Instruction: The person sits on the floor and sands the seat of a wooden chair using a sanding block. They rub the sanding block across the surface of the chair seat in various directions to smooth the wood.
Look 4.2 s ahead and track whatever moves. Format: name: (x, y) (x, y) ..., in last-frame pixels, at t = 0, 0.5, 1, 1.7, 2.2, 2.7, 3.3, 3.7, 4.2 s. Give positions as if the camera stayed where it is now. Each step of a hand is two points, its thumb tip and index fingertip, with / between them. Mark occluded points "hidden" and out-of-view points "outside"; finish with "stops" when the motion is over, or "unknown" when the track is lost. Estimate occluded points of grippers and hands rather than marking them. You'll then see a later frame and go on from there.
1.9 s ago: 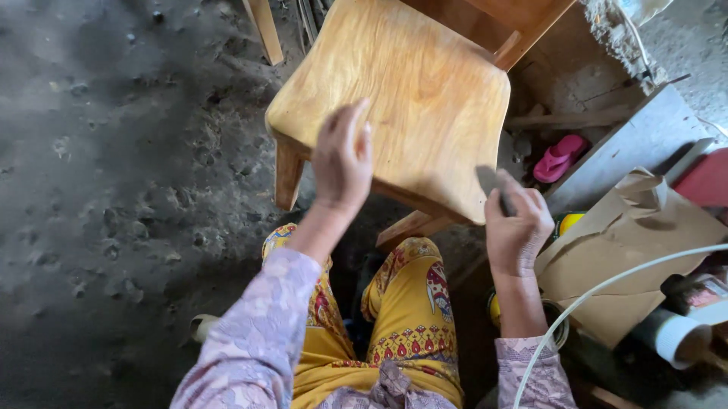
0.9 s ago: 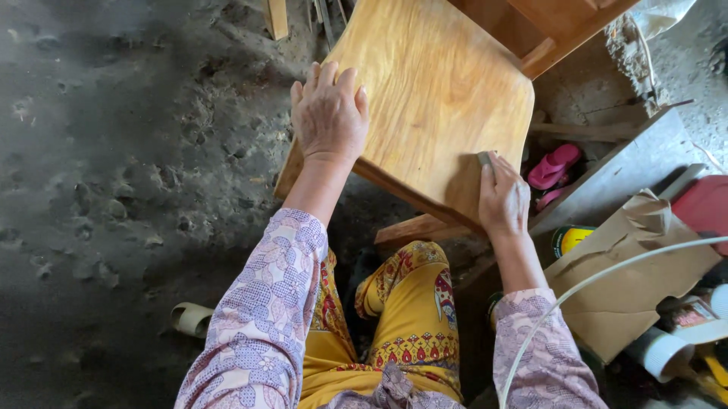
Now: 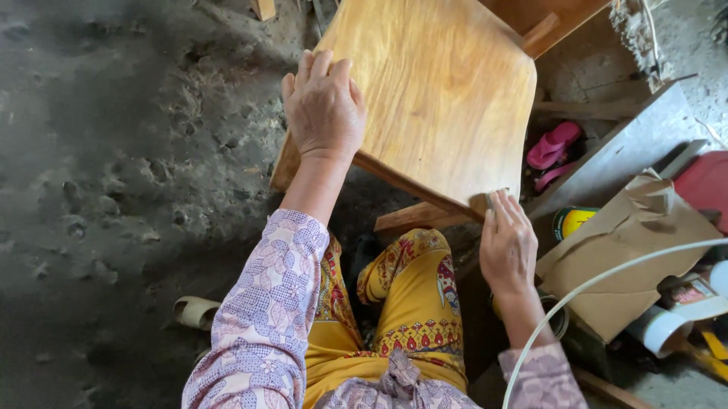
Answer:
dark grey sanding block: (491, 204) (499, 185) (511, 140) (511, 106) (489, 205) (484, 198) (493, 200) (508, 144) (502, 169)
right hand: (490, 209)/(492, 189) (500, 188)/(500, 172) (509, 146)/(509, 132) (511, 110)/(509, 101) (483, 211)/(487, 191) (478, 213)/(480, 194) (489, 209)/(489, 187) (508, 153)/(502, 137) (504, 176)/(500, 162)

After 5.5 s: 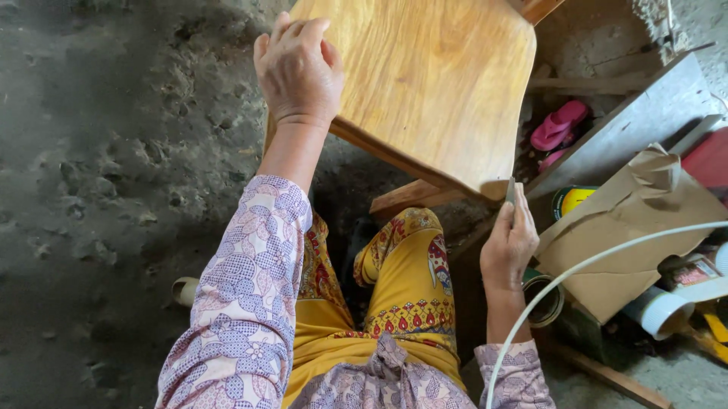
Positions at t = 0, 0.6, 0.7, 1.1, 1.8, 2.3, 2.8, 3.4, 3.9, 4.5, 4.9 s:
dark grey sanding block: (511, 193) (520, 146) (516, 161) (527, 101) (527, 106) (538, 55) (518, 156) (487, 105) (472, 142) (471, 166) (476, 96)
wooden chair: (414, 70) (412, 66) (412, 65) (415, 59) (419, 55) (420, 43) (420, 59) (422, 75) (421, 71) (411, 70) (407, 70)
left hand: (319, 45)/(326, 27) (319, 39)/(326, 22) (318, 39)/(326, 21) (320, 40)/(332, 20) (325, 42)/(336, 22) (324, 42)/(336, 21) (323, 47)/(336, 29) (326, 46)/(324, 52) stops
right hand: (510, 203)/(516, 184) (521, 151)/(521, 162) (519, 165)/(510, 156) (530, 107)/(541, 123) (527, 106)/(521, 112) (535, 59)/(532, 59) (516, 158)/(517, 143) (484, 114)/(480, 96) (466, 155)/(462, 134) (466, 181)/(464, 158) (472, 109)/(470, 92)

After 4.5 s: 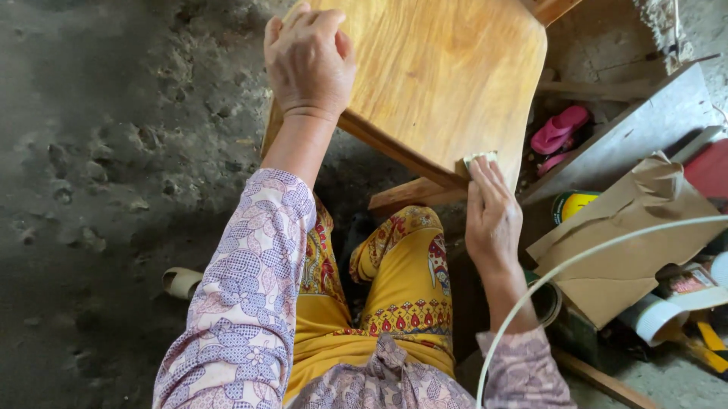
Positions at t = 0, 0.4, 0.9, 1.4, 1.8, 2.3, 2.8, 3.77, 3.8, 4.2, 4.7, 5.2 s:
dark grey sanding block: (479, 167) (486, 96) (484, 123) (459, 153) (464, 81) (442, 142) (429, 116) (435, 134) (440, 133) (445, 135) (421, 111) (417, 93)
left hand: (331, 34)/(341, 34) (331, 38)/(339, 38) (333, 37)/(340, 37) (329, 37)/(339, 35) (334, 38)/(341, 29) (333, 36)/(340, 27) (331, 33)/(339, 27) (375, 42)/(368, 34) (388, 53)/(380, 44) (459, 121)/(442, 108) (423, 130)/(410, 130) (425, 120)/(429, 121)
right hand: (473, 182)/(472, 159) (482, 109)/(480, 92) (478, 134)/(478, 114) (451, 170)/(453, 143) (459, 90)/(455, 73) (434, 154)/(434, 130) (423, 132)/(423, 107) (439, 138)/(435, 123) (447, 136)/(441, 122) (469, 130)/(465, 125) (510, 150)/(526, 137) (500, 162)/(512, 148)

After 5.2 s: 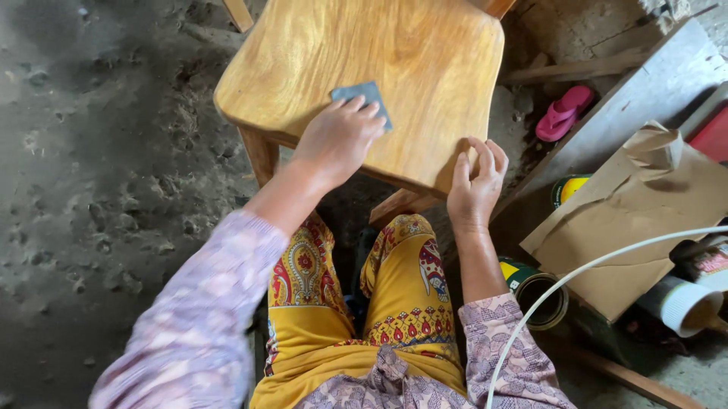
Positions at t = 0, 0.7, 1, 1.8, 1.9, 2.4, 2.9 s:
dark grey sanding block: (361, 107) (378, 116) (407, 81) (284, 138) (283, 138) (279, 149) (241, 137)
wooden chair: (373, 77) (376, 75) (377, 72) (371, 71) (369, 71) (365, 77) (349, 79)
left hand: (373, 131)/(380, 131) (390, 139)/(393, 137) (417, 108)/(418, 107) (270, 148)/(276, 150) (270, 150)/(277, 152) (287, 156)/(285, 156) (268, 143)/(257, 147)
right hand: (462, 158)/(472, 142) (461, 157)/(474, 141) (461, 157)/(478, 139) (458, 144)/(477, 142) (459, 143)/(476, 141) (457, 157)/(472, 155) (421, 175)/(440, 172)

